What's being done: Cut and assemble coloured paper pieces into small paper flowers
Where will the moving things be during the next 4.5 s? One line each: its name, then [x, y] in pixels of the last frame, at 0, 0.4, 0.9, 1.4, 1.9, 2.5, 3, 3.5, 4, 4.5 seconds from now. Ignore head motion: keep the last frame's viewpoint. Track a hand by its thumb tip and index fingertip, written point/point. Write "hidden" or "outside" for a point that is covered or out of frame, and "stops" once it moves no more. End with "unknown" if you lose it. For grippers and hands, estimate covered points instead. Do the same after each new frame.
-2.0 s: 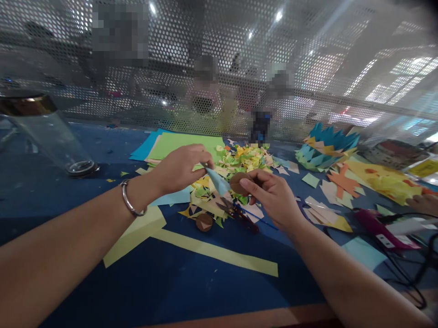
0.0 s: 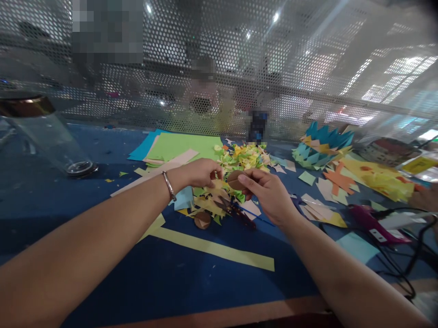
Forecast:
large wooden disc: [236, 180] [237, 179] [227, 188] [219, 196] [220, 192] [217, 200] stops
pale yellow paper piece: [218, 183] [211, 169] [214, 200] [210, 196] [210, 190] [209, 190] [210, 197] [208, 195] [206, 194] hidden
left hand: [213, 186]/[219, 183] [213, 169]/[212, 170] [216, 199]/[211, 191] [209, 190]/[209, 187] [213, 195]/[217, 188] [211, 200]/[212, 188] [215, 205]/[217, 196] [216, 199]/[218, 196] [217, 200]/[222, 196] [216, 201]/[224, 196]
right hand: [239, 177]/[236, 182] [240, 176]/[238, 183] [230, 190]/[227, 178] [224, 196]/[219, 184] [228, 194]/[226, 188] [215, 213]/[216, 194] [218, 206]/[222, 191] [217, 210]/[217, 190] [219, 209]/[217, 191] [220, 211]/[216, 187]

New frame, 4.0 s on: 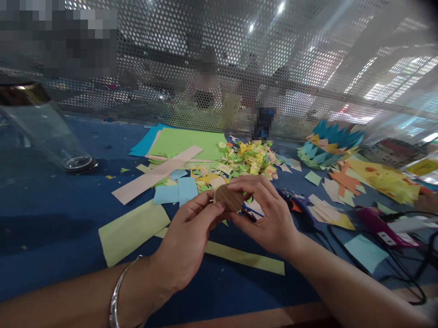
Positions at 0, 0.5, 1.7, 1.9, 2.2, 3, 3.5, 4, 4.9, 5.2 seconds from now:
large wooden disc: [229, 198] [228, 199] [228, 201] [228, 202] [206, 185] [218, 192] [219, 191] [222, 191] stops
small dark-handled scissors: [247, 213] [247, 213] hidden hidden [238, 206] [251, 200] [244, 194] stops
left hand: [229, 201]/[236, 197] [228, 202]/[237, 197] [226, 202]/[234, 207] [233, 200]/[234, 204] [211, 182]/[213, 184] [221, 190]/[222, 190] [222, 189]/[224, 190] [226, 189]/[226, 191] [228, 192]/[230, 192] [228, 191]/[228, 195]
right hand: [231, 211]/[230, 191] [230, 212]/[228, 187] [237, 202]/[237, 182] [238, 200]/[237, 182] [239, 207]/[241, 205] [244, 190]/[245, 194] [243, 189]/[237, 189] [245, 191]/[239, 192] [247, 195]/[242, 197] [246, 194]/[243, 198]

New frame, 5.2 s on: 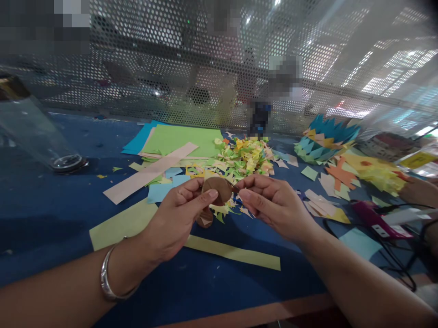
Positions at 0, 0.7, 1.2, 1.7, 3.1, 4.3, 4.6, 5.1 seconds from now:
large wooden disc: [217, 190] [222, 202] [220, 197] [219, 196] [220, 200] [219, 214] [220, 213] [226, 203]
small dark-handled scissors: [236, 189] [236, 192] [238, 190] [237, 190] [239, 191] [234, 198] [236, 200] [243, 190]
pale yellow paper piece: hidden [224, 190] [218, 188] [216, 185] hidden hidden [219, 202] [221, 193]
left hand: [222, 189]/[222, 192] [229, 204]/[225, 193] [228, 196]/[225, 201] [225, 195]/[223, 198] [227, 199]/[227, 207] [224, 218]/[216, 228] [231, 216]/[224, 226] [231, 205]/[230, 210]
right hand: [240, 191]/[237, 195] [231, 205]/[235, 195] [231, 199]/[236, 201] [236, 196]/[238, 210] [237, 201]/[249, 216] [228, 212]/[240, 215] [227, 212]/[233, 212] [233, 199]/[243, 202]

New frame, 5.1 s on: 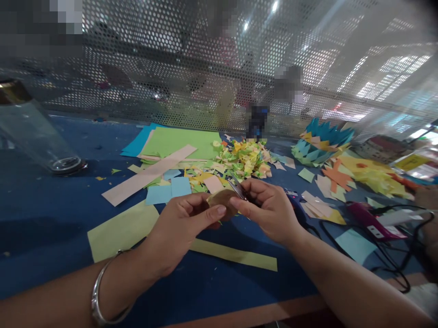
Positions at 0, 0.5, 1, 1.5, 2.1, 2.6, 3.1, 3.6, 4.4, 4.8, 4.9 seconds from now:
large wooden disc: [223, 204] [218, 202] [217, 199] [220, 201] [215, 199] [219, 207] [216, 203] [216, 207] [216, 209] [216, 212] [217, 217]
small dark-handled scissors: [240, 191] [237, 192] [236, 193] [237, 193] [235, 196] [236, 198] [234, 196] [232, 199] [232, 203] [234, 199] [236, 189]
pale yellow paper piece: [218, 195] [215, 192] [214, 188] [215, 190] [210, 189] [217, 198] [215, 194] hidden hidden hidden hidden
left hand: [228, 207]/[227, 211] [223, 200]/[218, 213] [221, 198]/[217, 204] [224, 201]/[220, 207] [220, 198]/[221, 204] [227, 208]/[223, 214] [225, 204]/[224, 208] [228, 211]/[223, 219] [224, 212]/[222, 220] [225, 215]/[218, 224] [225, 218]/[222, 219]
right hand: [230, 201]/[240, 204] [229, 201]/[239, 207] [232, 201]/[240, 213] [236, 200]/[244, 216] [235, 200]/[245, 218] [226, 207]/[238, 212] [226, 208]/[238, 211] [230, 208]/[242, 218] [232, 211]/[247, 222] [233, 202]/[248, 217] [236, 195]/[250, 210]

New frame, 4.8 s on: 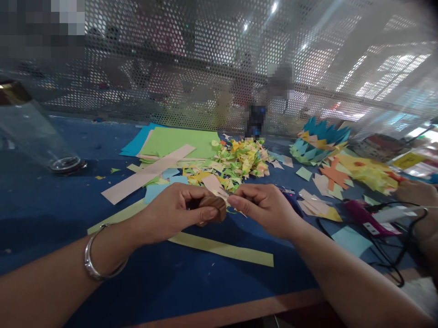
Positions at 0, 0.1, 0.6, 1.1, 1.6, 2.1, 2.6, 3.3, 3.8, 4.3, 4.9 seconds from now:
large wooden disc: [212, 209] [213, 214] [223, 221] [193, 241] stops
small wooden disc: [201, 222] [201, 222] [201, 219] [202, 217] [204, 202] [225, 187] [234, 181] [244, 173] [227, 191] [223, 200] [220, 193]
small dark-handled scissors: [230, 197] [232, 187] [239, 182] [240, 186] [238, 184] [236, 183] [245, 174] [254, 167] [235, 181] [232, 185] [231, 185]
pale yellow paper piece: hidden hidden [222, 234] [202, 248] stops
pale pink paper piece: [213, 184] [213, 184] [213, 184] [213, 184] [213, 184] [213, 184] [215, 184] [211, 157] [222, 178] [222, 180] [219, 174]
left hand: [221, 212]/[214, 220] [221, 215]/[218, 215] [229, 215]/[217, 231] [196, 215]/[191, 216] [207, 200]/[206, 193] [210, 182]/[208, 182] [214, 188]/[220, 182] [208, 167]/[208, 160] [219, 188]/[221, 192] [227, 199]/[223, 197] [224, 191]/[222, 189]
right hand: [228, 199]/[244, 214] [232, 192]/[246, 207] [232, 191]/[249, 199] [231, 193]/[248, 198] [228, 193]/[244, 197] [230, 193]/[233, 193] [240, 182]/[245, 186] [249, 174]/[254, 179] [231, 190]/[237, 193] [226, 195]/[235, 196] [225, 195]/[232, 197]

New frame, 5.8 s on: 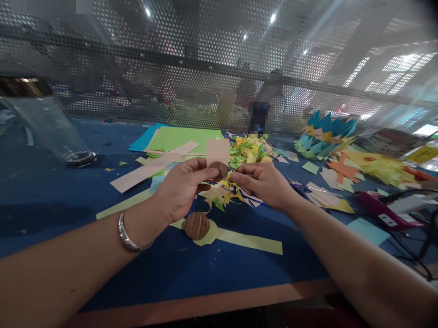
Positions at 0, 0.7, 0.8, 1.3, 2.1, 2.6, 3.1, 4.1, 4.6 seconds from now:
small wooden disc: [218, 171] [223, 177] [222, 177] [221, 175] [222, 174] [220, 174] [217, 173] [218, 187] [220, 184]
small dark-handled scissors: [234, 170] [234, 173] [234, 173] [236, 173] [237, 171] [237, 172] [235, 173] [233, 179] [242, 170]
pale pink paper piece: [218, 154] [223, 159] [223, 159] [228, 157] [230, 158] [232, 159] [230, 161] [220, 176] [219, 176]
left hand: [221, 170]/[217, 171] [227, 175]/[221, 178] [227, 176]/[219, 179] [224, 174]/[215, 162] [225, 174]/[214, 159] [224, 173]/[215, 158] [222, 172]/[210, 158] [226, 192]/[230, 165] [232, 183]/[224, 181]
right hand: [229, 176]/[242, 189] [230, 177]/[240, 193] [230, 176]/[238, 193] [232, 176]/[239, 192] [232, 175]/[241, 193] [232, 178]/[241, 194] [230, 179]/[245, 194] [234, 189]/[231, 181] [231, 177]/[238, 174]

